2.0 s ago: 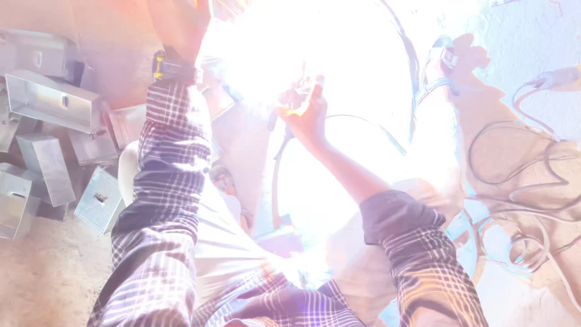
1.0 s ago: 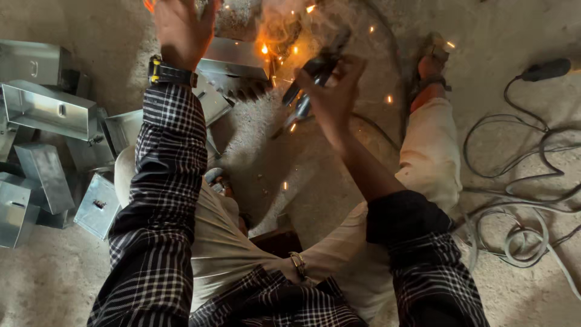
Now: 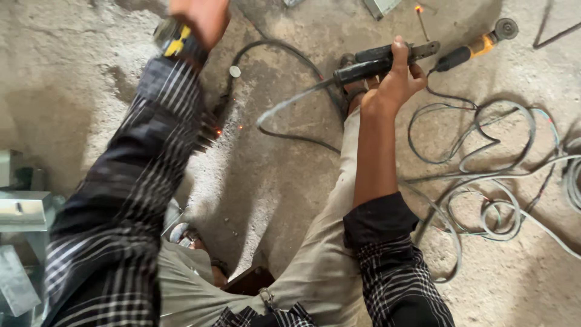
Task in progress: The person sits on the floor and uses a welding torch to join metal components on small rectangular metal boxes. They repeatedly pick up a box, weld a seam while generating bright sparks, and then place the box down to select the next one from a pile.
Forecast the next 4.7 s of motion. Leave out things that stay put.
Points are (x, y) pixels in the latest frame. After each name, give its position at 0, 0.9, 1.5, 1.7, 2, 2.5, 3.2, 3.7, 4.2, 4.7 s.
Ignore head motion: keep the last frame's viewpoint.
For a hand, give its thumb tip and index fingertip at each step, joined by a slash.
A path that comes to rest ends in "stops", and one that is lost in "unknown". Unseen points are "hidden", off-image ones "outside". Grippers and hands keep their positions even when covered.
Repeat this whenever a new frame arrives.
black welding electrode holder: (381, 62) (252, 126) (275, 120) (265, 122) (249, 136) (243, 128) (222, 123) (221, 123) (220, 123) (220, 115)
rectangular metal box: (37, 256) (37, 256) outside outside outside (161, 143) (135, 104) stops
orange-framed welding goggles: hidden hidden outside outside (12, 267) (144, 111) (80, 97) (70, 103) (80, 103) hidden
left hand: (230, 22)/(230, 8) (143, 274)/(141, 276) (119, 302)/(89, 303) (121, 299)/(83, 299) (94, 248)/(36, 226) (182, 154)/(195, 115) (131, 82)/(115, 67) (38, 86)/(43, 95) (46, 84)/(47, 96) (110, 85)/(102, 91)
right hand: (400, 43)/(412, 59) (242, 115)/(245, 112) (259, 105)/(268, 97) (247, 111)/(260, 100) (248, 135)/(238, 121) (226, 137)/(237, 112) (206, 141)/(226, 112) (204, 142)/(225, 112) (204, 142)/(217, 115) (203, 134)/(223, 108)

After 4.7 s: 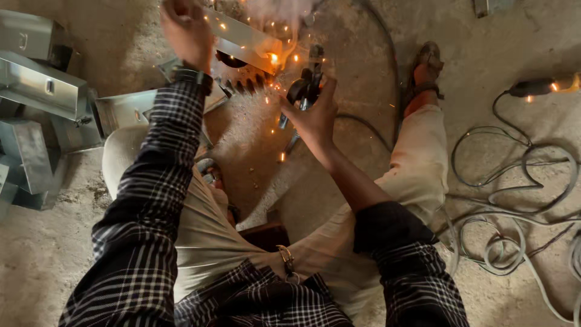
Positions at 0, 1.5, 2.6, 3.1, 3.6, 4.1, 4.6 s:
rectangular metal box: (243, 44) (243, 44) (243, 44) (245, 55) (247, 71) (247, 36) (245, 39)
orange-framed welding goggles: hidden hidden (164, 9) (201, 43) (195, 33) (211, 25) (197, 15)
right hand: (281, 97)/(313, 78) (277, 96)/(318, 74) (281, 88)/(319, 73) (283, 88)/(322, 73) (280, 90)/(319, 74) (276, 94)/(314, 74) (278, 88)/(315, 66)

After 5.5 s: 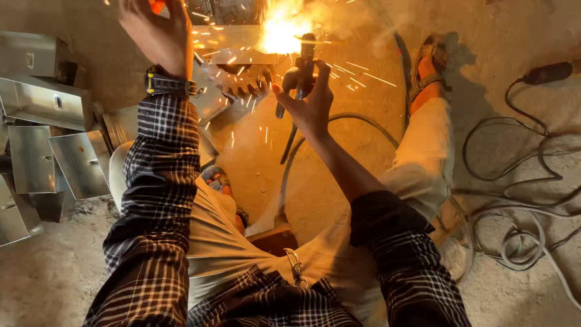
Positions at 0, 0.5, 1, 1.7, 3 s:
black welding electrode holder: (301, 77) (300, 77) (292, 85) (290, 90) (288, 90)
orange-framed welding goggles: (157, 6) (236, 60) (232, 62) (178, 35) hidden
left hand: outside (222, 32)/(228, 36) (219, 32)/(225, 34) outside (177, 15)/(156, 22)
right hand: (276, 86)/(305, 64) (274, 89)/(307, 67) (269, 99)/(303, 72) (268, 101)/(298, 72) (267, 101)/(298, 77)

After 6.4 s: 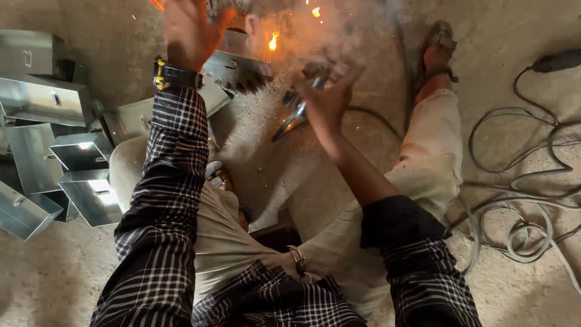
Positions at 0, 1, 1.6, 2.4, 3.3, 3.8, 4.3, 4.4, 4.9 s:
black welding electrode holder: (310, 84) (463, 101) (388, 89) (323, 103) (291, 102) (285, 103) stops
rectangular metal box: (82, 151) (82, 151) (82, 151) (71, 221) (222, 68) (216, 64) stops
orange-framed welding goggles: (157, 5) hidden hidden hidden (221, 85) (153, 57) (155, 53) (156, 52) (166, 56)
left hand: (234, 24)/outside outside (156, 179)/(152, 173) (108, 203)/(102, 206) (212, 52)/(210, 57) (120, 36)/(107, 35) (114, 25)/(104, 22) (123, 26)/(111, 28) (134, 27)/(121, 26)
right hand: (296, 73)/(344, 57) (467, 85)/(500, 99) (389, 65)/(425, 68) (313, 88)/(343, 67) (272, 114)/(304, 87) (265, 114)/(295, 86) (264, 113)/(291, 89) (264, 113)/(287, 89) (264, 113)/(287, 91)

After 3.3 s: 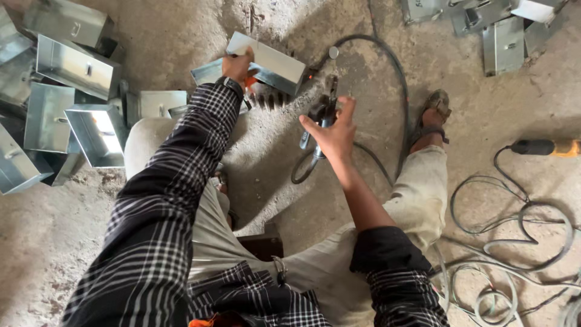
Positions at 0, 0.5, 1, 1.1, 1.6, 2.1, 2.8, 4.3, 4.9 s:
rectangular metal box: (267, 64) (279, 53) (279, 53) (279, 53) (279, 53) (279, 53) (266, 59) hidden (275, 63)
orange-framed welding goggles: (249, 82) (199, 36) (204, 33) (205, 32) (212, 39) (220, 34) (231, 27) hidden (221, 25)
left hand: (251, 49)/(246, 54) (176, 7)/(163, 3) outside outside (194, 3)/outside (228, 37)/(215, 39) (265, 61)/(268, 54) (246, 17)/outside (267, 66)/(267, 44)
right hand: (303, 117)/(339, 101) (297, 116)/(331, 98) (295, 115)/(326, 99) (295, 114)/(322, 99) (295, 114)/(324, 100) (308, 109)/(339, 103) (293, 108)/(331, 97) (302, 108)/(325, 99) (305, 101)/(340, 99)

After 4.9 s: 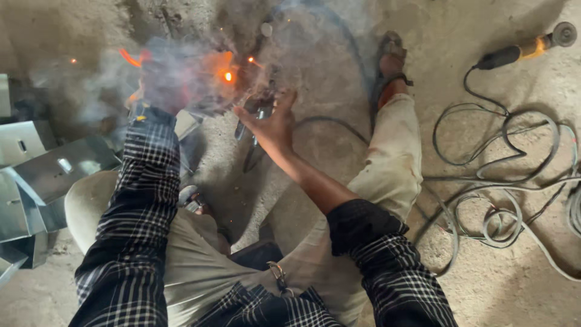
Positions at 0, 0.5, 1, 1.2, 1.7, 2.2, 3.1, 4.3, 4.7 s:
black welding electrode holder: (259, 104) (258, 99) (254, 105) (252, 109) (249, 110) (254, 112) (256, 107) (246, 105) (247, 107)
rectangular metal box: (198, 80) (200, 77) (190, 70) (192, 70) (187, 71) (189, 70) (191, 70) (194, 76) (194, 76)
orange-framed welding goggles: (133, 59) (138, 77) (154, 58) (151, 58) (132, 49) (106, 37) (185, 90) hidden hidden
left hand: (200, 81)/(190, 60) (198, 83)/(180, 56) (192, 77)/(197, 74) (194, 70)/(195, 72) (114, 31)/(104, 18) (115, 29)/(106, 26) (173, 63)/(169, 58) unknown
right hand: (238, 109)/(274, 92) (234, 108)/(271, 89) (233, 115)/(268, 91) (232, 121)/(265, 95) (229, 123)/(260, 95) (233, 122)/(259, 99) (236, 114)/(270, 96) (228, 116)/(261, 93) (228, 116)/(260, 92)

